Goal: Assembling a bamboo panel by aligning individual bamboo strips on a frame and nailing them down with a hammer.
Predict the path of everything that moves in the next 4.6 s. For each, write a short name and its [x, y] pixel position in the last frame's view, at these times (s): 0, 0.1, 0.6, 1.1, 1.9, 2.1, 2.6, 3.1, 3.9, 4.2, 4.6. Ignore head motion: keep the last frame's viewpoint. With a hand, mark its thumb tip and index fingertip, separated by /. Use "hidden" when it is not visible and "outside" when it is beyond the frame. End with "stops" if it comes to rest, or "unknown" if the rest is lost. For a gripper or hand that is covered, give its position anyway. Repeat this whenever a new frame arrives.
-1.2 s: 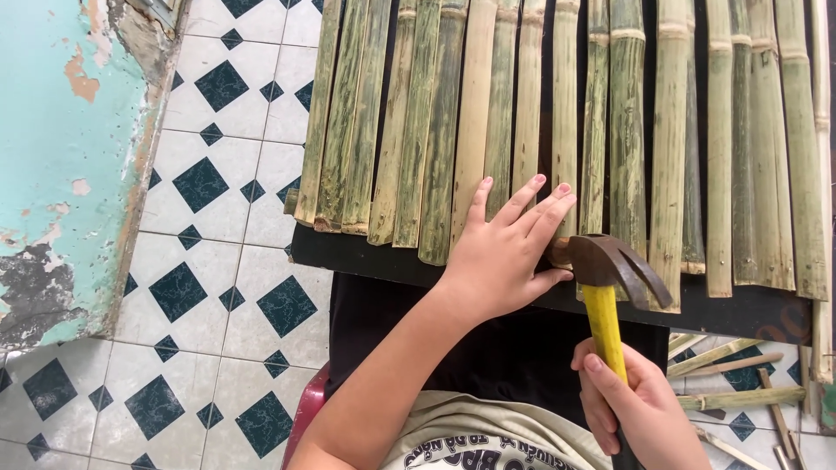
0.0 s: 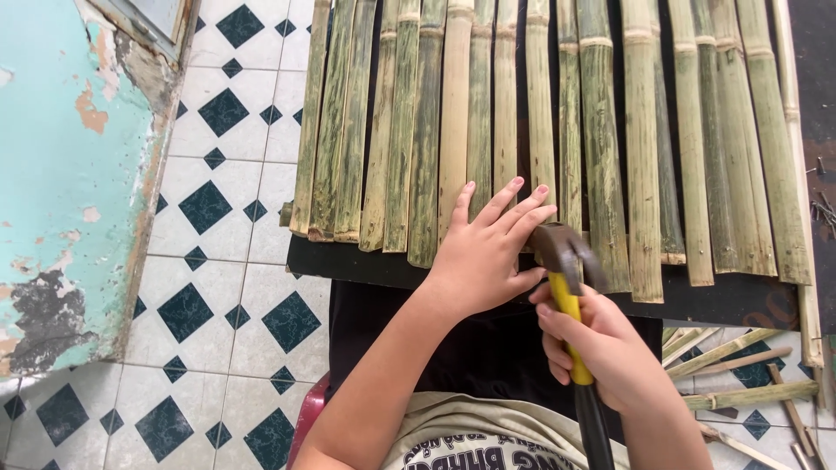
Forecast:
claw hammer with yellow and black handle: [572, 326] [564, 335] [579, 336] [587, 338] [581, 341] [579, 339] [570, 338] [563, 333] [541, 335] stops
left hand: [548, 271]/[552, 205] [543, 270]/[553, 206] [544, 266]/[553, 204] [547, 266]/[557, 203] [543, 263]/[554, 203] [543, 261]/[555, 202] [543, 265]/[554, 203] [529, 270]/[551, 199] [506, 248]/[556, 204] [512, 250]/[557, 205] [506, 244]/[556, 206]
right hand: [540, 312]/[537, 307] [526, 294]/[513, 289] [539, 269]/[539, 276] [549, 270]/[539, 282] [541, 277]/[548, 299] [537, 278]/[546, 308] [532, 284]/[533, 295] [524, 292]/[524, 296] [509, 325]/[498, 286] [509, 326]/[499, 290] [515, 326]/[502, 294]

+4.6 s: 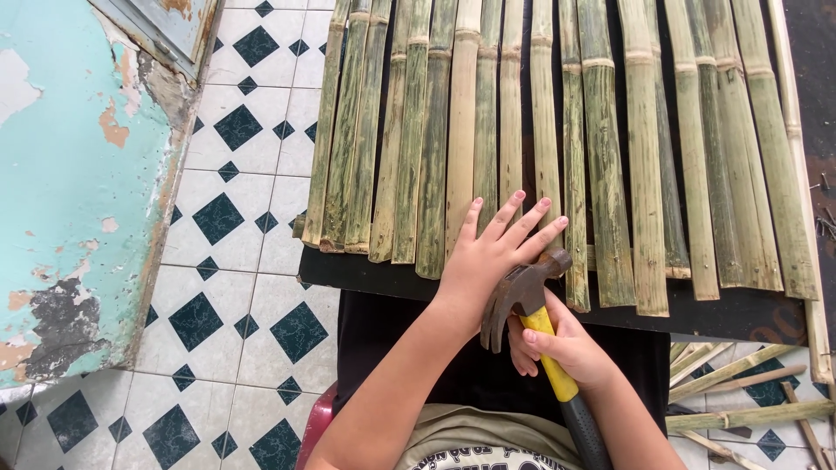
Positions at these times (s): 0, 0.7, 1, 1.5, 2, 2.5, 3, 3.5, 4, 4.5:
left hand: [513, 255]/[562, 218] [524, 255]/[562, 218] [529, 257]/[563, 217] [532, 257]/[563, 217] [534, 252]/[564, 217] [534, 255]/[562, 217] [529, 251]/[561, 216] [538, 250]/[562, 215] [526, 250]/[559, 215] [513, 242]/[559, 215]
right hand: [522, 335]/[509, 304] [522, 333]/[507, 298] [523, 333]/[508, 302] [523, 334]/[506, 288] [525, 333]/[506, 284] [529, 330]/[509, 290] [529, 328]/[508, 295] [529, 327]/[509, 293] [534, 322]/[510, 290] [534, 320]/[511, 291]

